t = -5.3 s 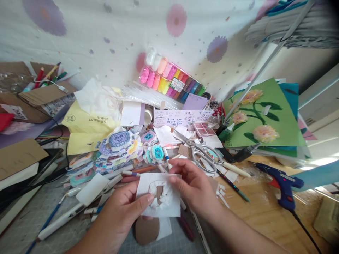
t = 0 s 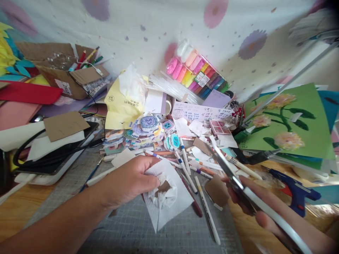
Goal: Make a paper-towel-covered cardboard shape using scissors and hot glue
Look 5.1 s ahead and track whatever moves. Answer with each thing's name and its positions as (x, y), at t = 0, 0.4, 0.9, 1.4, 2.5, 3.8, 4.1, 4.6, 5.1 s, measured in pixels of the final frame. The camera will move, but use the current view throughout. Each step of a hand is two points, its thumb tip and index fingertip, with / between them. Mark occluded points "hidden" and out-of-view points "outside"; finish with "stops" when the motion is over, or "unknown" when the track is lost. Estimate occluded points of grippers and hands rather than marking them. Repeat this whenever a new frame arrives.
cardboard disc wrapped in white paper towel: (164, 191) (167, 204) (171, 186) (183, 170) (186, 164) (184, 167) (185, 167) (174, 174) (172, 175)
large silver scissors: (241, 189) (188, 169) (196, 161) (211, 155) (217, 152) (214, 155) (217, 155) (207, 164) (204, 165)
left hand: (160, 184)/(172, 173) (168, 195)/(180, 190) (168, 174)/(173, 167) (150, 149)/(151, 146) (169, 165)/(165, 174) (162, 158)/(163, 151) (160, 156)/(164, 149) (176, 171)/(176, 161) (175, 172)/(175, 163)
right hand: (252, 218)/(231, 179) (177, 195)/(174, 171) (179, 179)/(178, 160) (192, 162)/(193, 148) (196, 158)/(199, 146) (195, 161)/(197, 147) (197, 161)/(199, 148) (184, 169)/(190, 153) (180, 171)/(188, 155)

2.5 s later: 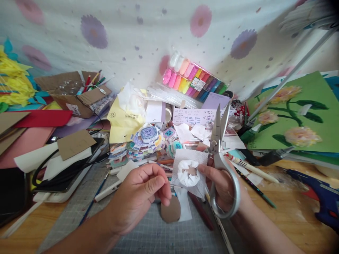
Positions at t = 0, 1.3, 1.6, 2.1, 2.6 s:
cardboard disc wrapped in white paper towel: (189, 173) (187, 176) (187, 177) (177, 185) (174, 186)
large silver scissors: (219, 158) (217, 161) (218, 161) (210, 172) (206, 173)
left hand: (169, 176)/(166, 186) (164, 168)/(165, 161) (160, 167)/(165, 159) (177, 181)/(178, 171) (177, 182)/(177, 173)
right hand: (198, 165)/(200, 152) (196, 169)/(199, 154) (198, 169)/(200, 155) (186, 178)/(192, 161) (182, 181)/(189, 164)

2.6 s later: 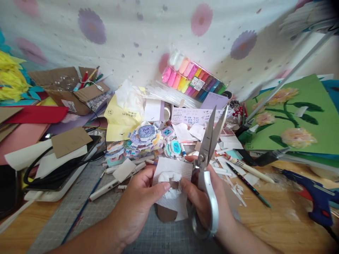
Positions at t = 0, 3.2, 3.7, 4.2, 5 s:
cardboard disc wrapped in white paper towel: (171, 186) (155, 230) (154, 234) (162, 213) (165, 183)
large silver scissors: (204, 173) hidden (219, 228) (229, 193) (211, 154)
left hand: (174, 182)/(174, 172) (146, 229)/(145, 230) (145, 232)/(144, 239) (149, 216)/(150, 221) (168, 179)/(170, 174)

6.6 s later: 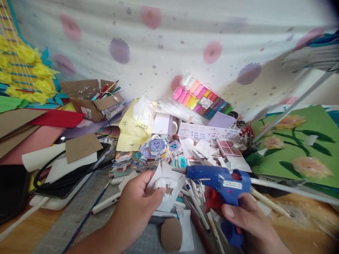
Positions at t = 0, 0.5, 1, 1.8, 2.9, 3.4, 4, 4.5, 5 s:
cardboard disc wrapped in white paper towel: (166, 188) (164, 187) (163, 187) (163, 184) (161, 182) (164, 185) (167, 190) (176, 204) (172, 204)
blue hot glue gun: (222, 187) (214, 196) (211, 201) (218, 196) (266, 184) outside outside stops
left hand: (167, 186)/(164, 187) (163, 188)/(163, 189) (164, 188)/(164, 188) (162, 184)/(160, 181) (163, 177)/(162, 169) unknown
right hand: (223, 206)/(214, 193) (200, 217)/(199, 209) (202, 219)/(204, 216) (204, 209)/(207, 212) (257, 191)/(242, 186) (331, 235)/(338, 253) outside (196, 188)/(196, 190) (193, 215)/(185, 216)

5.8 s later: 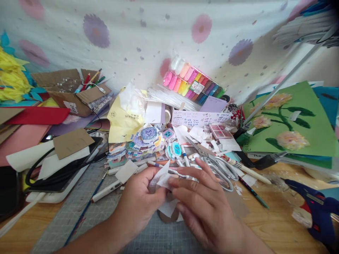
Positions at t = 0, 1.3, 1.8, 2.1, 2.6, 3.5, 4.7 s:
cardboard disc wrapped in white paper towel: (165, 185) (169, 186) (172, 186) (173, 187) (169, 183) (167, 186) (172, 193)
left hand: (168, 184)/(172, 174) (173, 183)/(172, 184) (171, 178)/(171, 182) (171, 180)/(175, 173) (168, 174)/(170, 162) (169, 180)/(168, 177) (176, 189)/(175, 183)
right hand: (184, 204)/(172, 199) (175, 181)/(176, 180) (180, 181)/(183, 167) (180, 182)/(186, 166) (187, 173)/(186, 172) (180, 186)/(173, 180) (174, 187)/(181, 189)

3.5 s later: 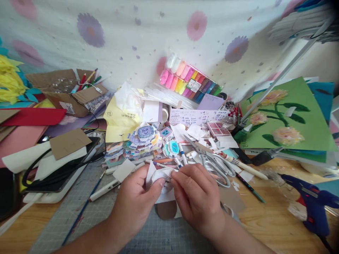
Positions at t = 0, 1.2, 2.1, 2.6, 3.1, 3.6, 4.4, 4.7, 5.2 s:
cardboard disc wrapped in white paper towel: (163, 183) (168, 190) (169, 190) (168, 186) (173, 192) (171, 186) (165, 181) (163, 179) (163, 173)
left hand: (165, 177)/(164, 175) (172, 186)/(172, 181) (167, 178)/(167, 182) (164, 174)/(166, 181) (169, 177)/(165, 187) (167, 176)/(163, 187) (162, 171)/(162, 179) (160, 168)/(161, 176) (158, 168)/(156, 166)
right hand: (176, 183)/(169, 177) (170, 184)/(176, 186) (175, 175)/(175, 179) (174, 178)/(176, 180) (176, 179)/(179, 183) (183, 172)/(179, 173) (176, 189)/(169, 179) (179, 195)/(171, 187) (338, 232)/outside

